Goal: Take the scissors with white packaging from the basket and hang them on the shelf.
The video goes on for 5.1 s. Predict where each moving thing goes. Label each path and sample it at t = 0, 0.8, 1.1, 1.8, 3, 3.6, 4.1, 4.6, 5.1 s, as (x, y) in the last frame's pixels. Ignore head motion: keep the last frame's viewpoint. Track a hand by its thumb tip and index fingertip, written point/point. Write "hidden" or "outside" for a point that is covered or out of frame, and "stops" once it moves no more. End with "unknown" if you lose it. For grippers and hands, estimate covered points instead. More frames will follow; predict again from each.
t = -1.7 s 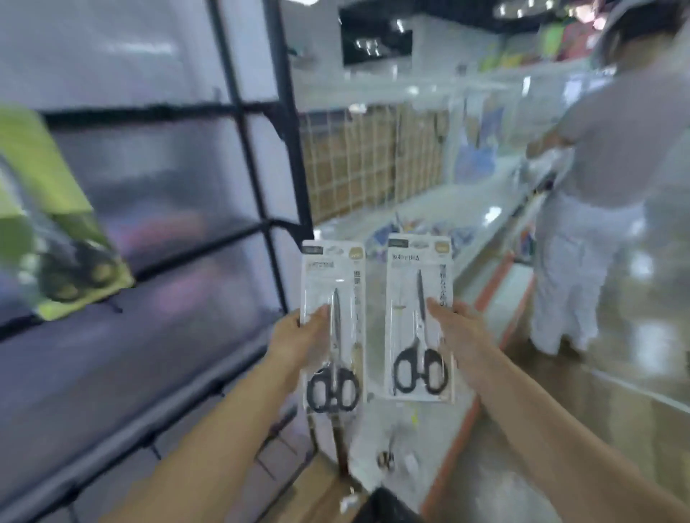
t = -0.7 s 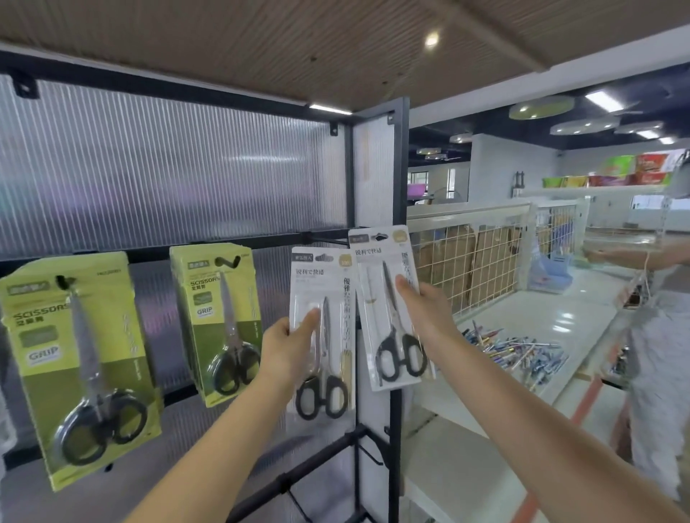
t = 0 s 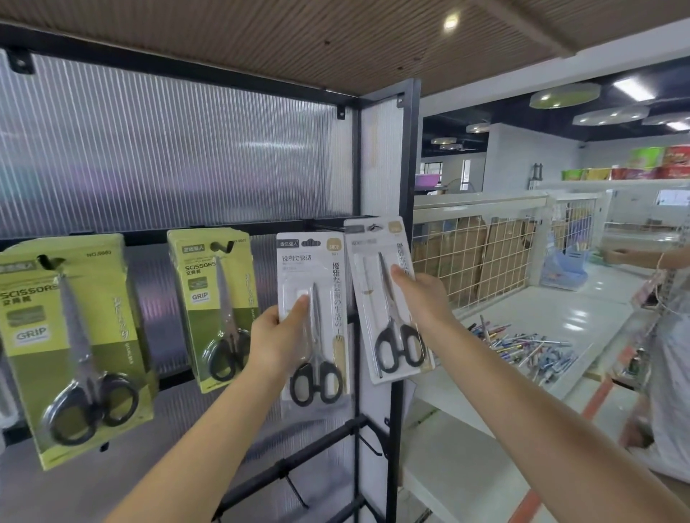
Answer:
white scissors pack with gray label: (386, 299) (387, 301) (367, 286) (319, 247) (319, 271) (319, 271) (319, 271) (319, 271) hidden
white scissors pack with gray label: (313, 321) (309, 319) (302, 323) (314, 330) (364, 313) (369, 294) (364, 287) (356, 290) (325, 271)
left hand: (303, 293)/(308, 309) (301, 289)/(301, 309) (298, 303)/(287, 331) (313, 313)/(316, 322) (356, 312)/(361, 319) (363, 303)/(361, 314) (357, 300)/(356, 311) (349, 303)/(347, 310) (319, 301)/(314, 307)
right hand: (395, 263)/(400, 285) (388, 255)/(398, 278) (371, 251)/(378, 282) (349, 237)/(351, 254) (393, 240)/(387, 237) (389, 223)/(388, 218) (389, 219)/(388, 217) (373, 229)/(373, 229) (344, 223)/(346, 225)

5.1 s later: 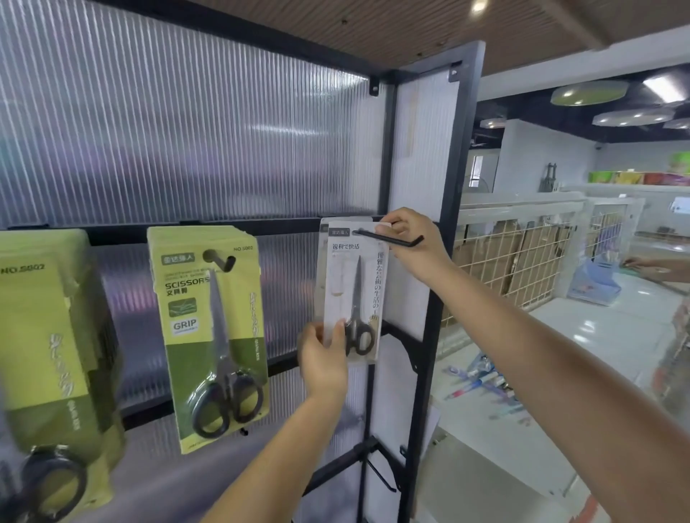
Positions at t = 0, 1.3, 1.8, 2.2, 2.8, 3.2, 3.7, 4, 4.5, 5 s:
white scissors pack with gray label: (354, 289) (337, 277) stops
white scissors pack with gray label: hidden hidden outside outside outside outside outside outside outside (551, 493)
left hand: (338, 319)/(331, 326) outside outside outside outside outside outside outside outside (557, 481)/(555, 488)
right hand: (376, 225)/(378, 227) outside outside outside outside outside outside outside outside outside

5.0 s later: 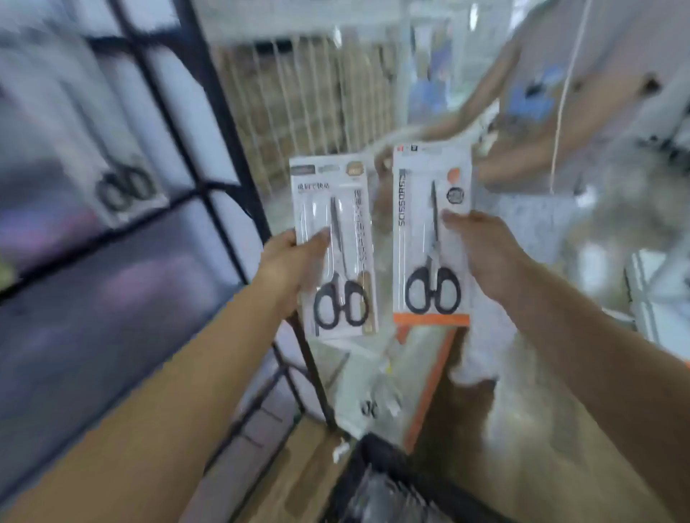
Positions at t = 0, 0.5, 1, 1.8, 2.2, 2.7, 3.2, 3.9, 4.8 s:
white scissors pack with gray label: (333, 246) (152, 274) (122, 141) (154, 146) (123, 140) (104, 134) (103, 140) stops
white scissors pack with orange strip: (432, 234) (262, 243) (224, 113) (222, 102) (212, 113) (193, 121) (163, 210) outside hidden
left hand: (327, 232)/(328, 239) (123, 239)/(134, 251) (84, 100)/(91, 112) (116, 108)/(116, 117) (86, 111)/(97, 124) (76, 116)/(71, 128) (78, 223)/(88, 243) outside unknown
right hand: (440, 215)/(439, 219) (263, 200)/(269, 203) (226, 57)/(252, 78) (221, 53)/(238, 71) (211, 73)/(221, 84) (196, 91)/(196, 101) (164, 178)/(161, 185) outside unknown

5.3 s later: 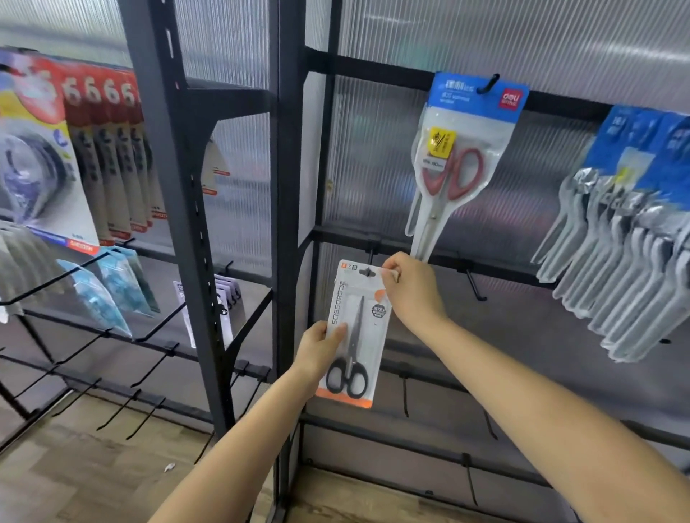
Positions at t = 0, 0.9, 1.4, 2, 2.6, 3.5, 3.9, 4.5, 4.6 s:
white scissors pack with orange strip: (357, 333) (365, 285) (367, 295) stops
left hand: (343, 323)/(344, 335) (346, 290)/(335, 282) (396, 349)/(382, 349) outside outside outside outside outside outside
right hand: (390, 268)/(382, 271) (385, 297)/(397, 254) (462, 387)/(480, 340) outside outside outside outside outside outside

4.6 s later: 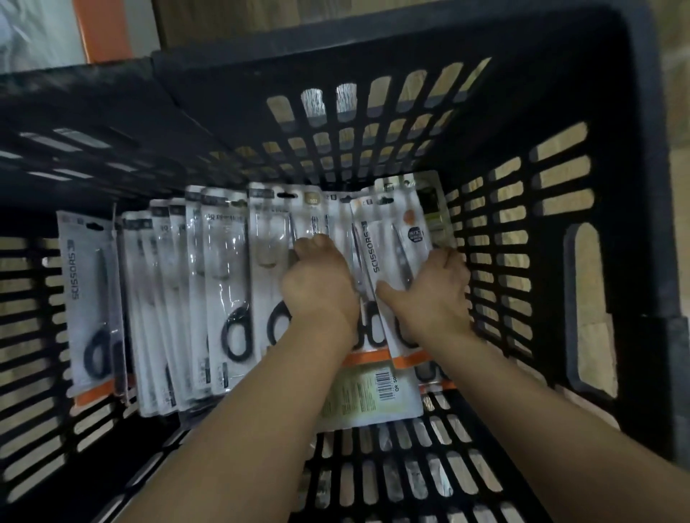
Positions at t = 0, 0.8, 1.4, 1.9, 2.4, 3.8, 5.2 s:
white scissors pack with orange strip: (397, 275) (421, 298) (428, 282) (432, 289) hidden hidden hidden
white scissors pack with orange strip: (356, 270) (358, 283) (360, 269) (369, 291) (9, 470) hidden hidden
left hand: (338, 276)/(308, 239) (345, 291)/(337, 240) (364, 264)/(317, 228) (368, 259)/(352, 249) outside unknown
right hand: (379, 280)/(435, 247) (415, 285)/(455, 268) (443, 260)/(458, 246) (442, 257)/(448, 258) (400, 115)/(398, 145) unknown

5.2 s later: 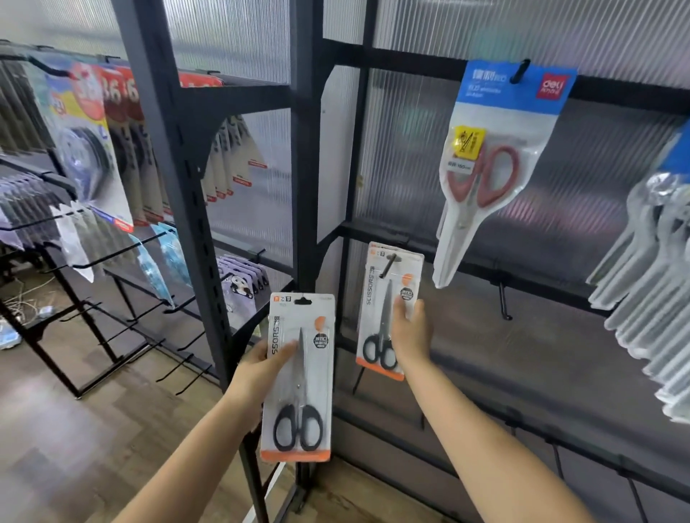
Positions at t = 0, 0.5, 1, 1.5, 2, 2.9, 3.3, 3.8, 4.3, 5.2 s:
white scissors pack with orange strip: (389, 311) (384, 289) (381, 269) (381, 269) (381, 269) hidden hidden hidden hidden hidden
white scissors pack with orange strip: (299, 376) (322, 377) (369, 367) (366, 332) (366, 327) (385, 293) (383, 300) hidden hidden hidden
left hand: (293, 341)/(295, 341) (323, 340)/(324, 344) (355, 369)/(348, 375) (349, 341)/(343, 346) (349, 334)/(347, 332) (360, 309)/(342, 292) (413, 392)/(411, 360) outside outside outside
right hand: (401, 295)/(400, 308) (386, 323)/(398, 305) (390, 295)/(386, 293) (390, 267)/(386, 265) (400, 283)/(394, 258) (400, 318)/(408, 270) (446, 407)/(472, 363) outside unknown

